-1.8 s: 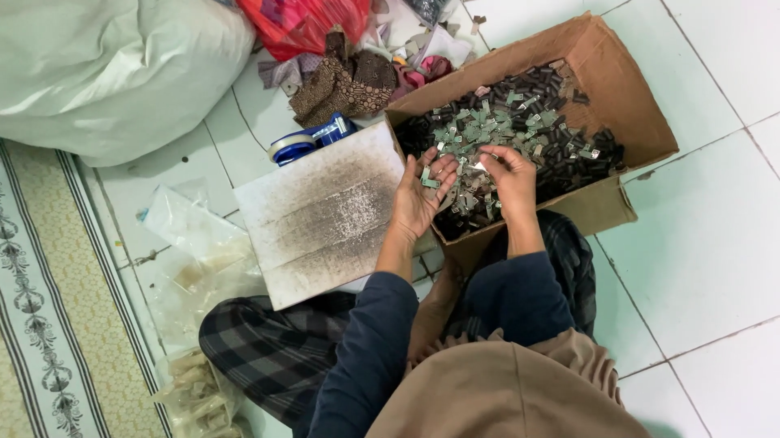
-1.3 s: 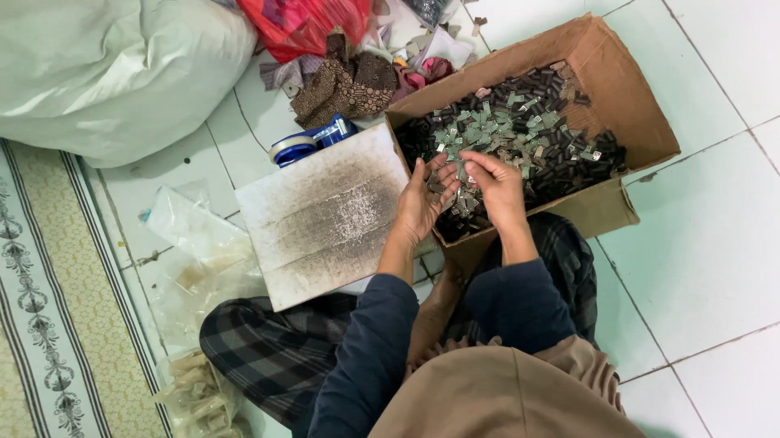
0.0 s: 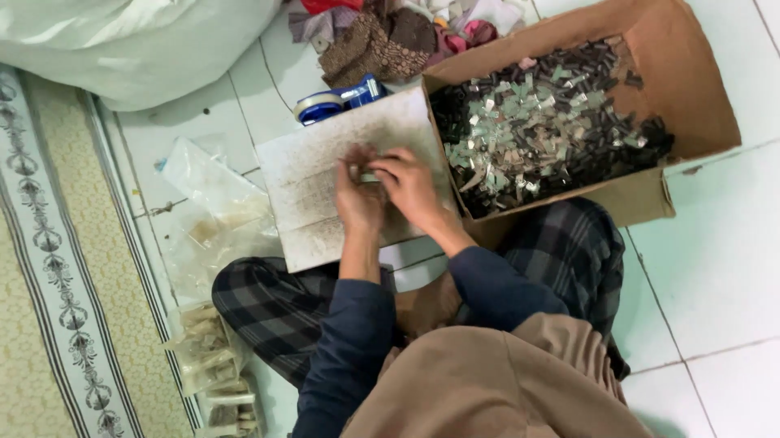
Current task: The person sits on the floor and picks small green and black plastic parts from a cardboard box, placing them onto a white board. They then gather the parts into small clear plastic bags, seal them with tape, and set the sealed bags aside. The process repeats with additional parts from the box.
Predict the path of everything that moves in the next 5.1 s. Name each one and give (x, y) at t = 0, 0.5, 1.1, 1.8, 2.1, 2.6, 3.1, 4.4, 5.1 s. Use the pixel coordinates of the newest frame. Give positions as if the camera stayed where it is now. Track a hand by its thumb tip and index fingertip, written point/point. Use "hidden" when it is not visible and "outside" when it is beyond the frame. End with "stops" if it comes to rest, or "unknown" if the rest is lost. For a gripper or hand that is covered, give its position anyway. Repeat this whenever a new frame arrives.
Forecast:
bunch of small green parts: (367, 175) (328, 182) stops
left hand: (340, 162)/(357, 148) (392, 140)/(396, 125) (480, 139)/(487, 121) (474, 131)/(479, 111) (474, 131)/(478, 111) (483, 134)/(493, 123) (486, 140)/(492, 123) (488, 147)/(492, 122) (488, 148)/(487, 121)
right hand: (376, 168)/(370, 163) (481, 153)/(466, 154) (499, 160)/(498, 156) (492, 154)/(491, 134) (484, 167)/(486, 149) (508, 138)/(501, 118) (511, 147)/(496, 112) (505, 140)/(497, 118) (503, 140)/(493, 121)

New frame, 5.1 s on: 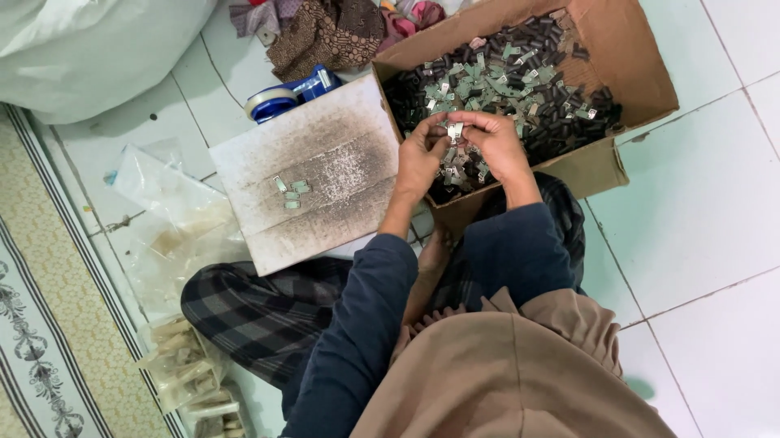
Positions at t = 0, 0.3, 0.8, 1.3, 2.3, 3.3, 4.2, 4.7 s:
bunch of small green parts: (453, 131) (408, 151) (294, 183) hidden hidden hidden hidden hidden
bunch of small green parts: hidden hidden hidden hidden (458, 127) (456, 131) (437, 136) (290, 184)
left hand: (449, 141)/(445, 113) (399, 157)/(391, 136) (265, 201)/(256, 181) (446, 145)/(448, 129) (442, 134)/(450, 112) (454, 133)/(453, 116) (430, 140)/(430, 123) (252, 200)/(249, 185)
right hand: (463, 131)/(451, 113) (417, 156)/(399, 143) (324, 176)/(300, 167) (476, 121)/(469, 114) (470, 120)/(462, 109) (463, 131)/(461, 105) (440, 139)/(437, 116) (309, 180)/(294, 172)

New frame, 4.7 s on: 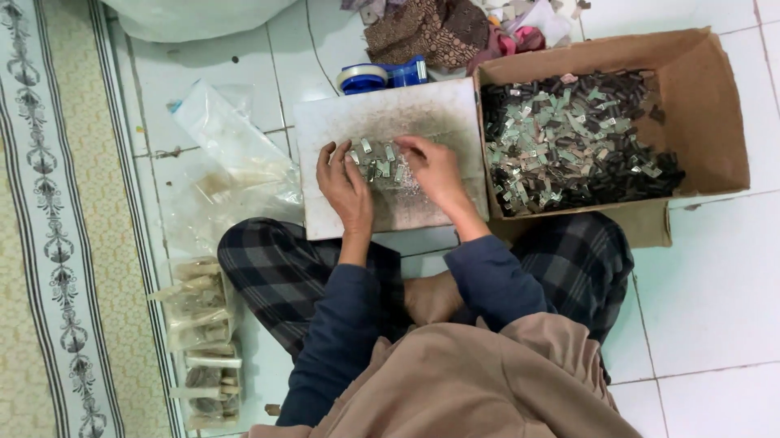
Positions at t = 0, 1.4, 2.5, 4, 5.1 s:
left hand: (347, 159)/(348, 143) (505, 159)/(505, 154) (529, 136)/(538, 120) (531, 137)/(542, 120) (526, 131)/(539, 115)
right hand: (406, 155)/(395, 142) (534, 161)/(523, 146) (553, 131)/(556, 117) (523, 162)/(524, 154) (552, 126)/(545, 129)

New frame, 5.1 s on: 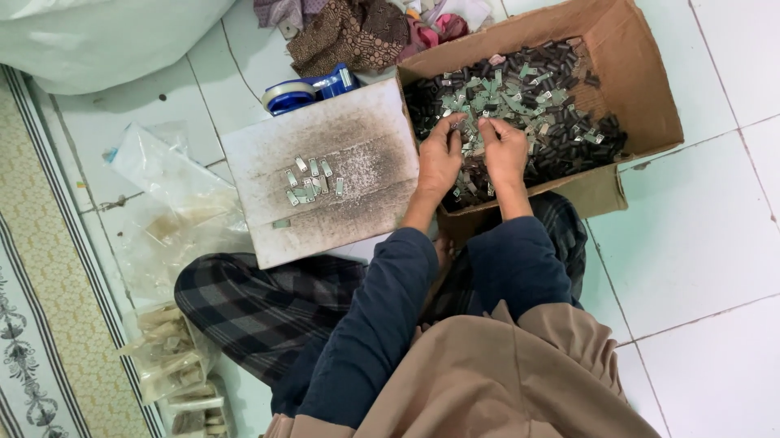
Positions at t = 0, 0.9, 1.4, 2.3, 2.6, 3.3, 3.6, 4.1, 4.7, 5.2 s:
bunch of small green parts: (307, 186) (307, 186) (307, 186) (307, 186) (329, 181) (337, 187) stops
bunch of small green parts: (470, 129) (472, 143) (462, 156) hidden hidden hidden hidden hidden hidden hidden
small clear plastic bag: (173, 231) (173, 231) (173, 231) (173, 231) (173, 231) (173, 231) (181, 251) (157, 264) (115, 290) outside
left hand: (456, 132)/(465, 113) (457, 146)/(467, 129) (438, 170)/(444, 151) (312, 221)/(276, 203) (333, 198)/(300, 173) (194, 191)/(176, 182) (197, 219)/(171, 222) (171, 228)/(162, 227) (94, 256)/(54, 249) outside
right hand: (484, 120)/(479, 124) (487, 118)/(484, 119) (490, 119)/(490, 122) (328, 185)/(323, 155) (343, 176)/(331, 154) (341, 182)/(329, 169) (339, 184)/(328, 172) (347, 186)/(335, 179) (354, 188)/(343, 183) (269, 251)/(276, 183)

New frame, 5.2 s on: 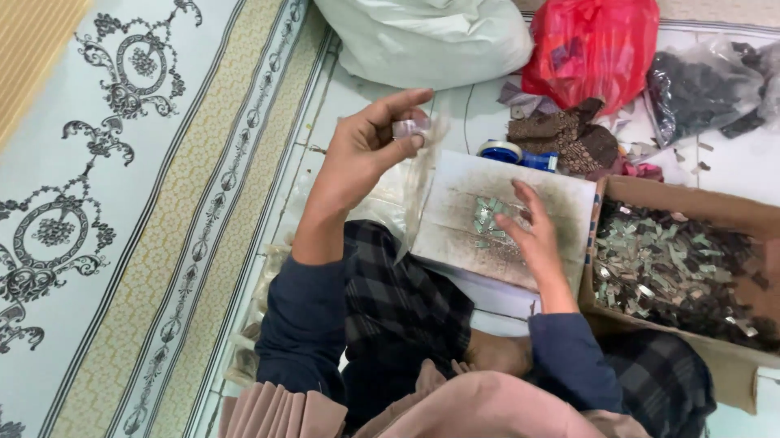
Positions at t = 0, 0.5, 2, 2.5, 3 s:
small clear plastic bag: (420, 176) (469, 217) (436, 199) (434, 187) (418, 175)
left hand: (422, 139)/(427, 94) (439, 157)/(446, 111) (439, 202)/(443, 197) (447, 195)/(449, 192) (437, 175)/(442, 170)
right hand: (494, 214)/(514, 178) (492, 276)/(490, 266) (480, 222)/(488, 210) (507, 207)/(510, 203) (462, 175)/(461, 166)

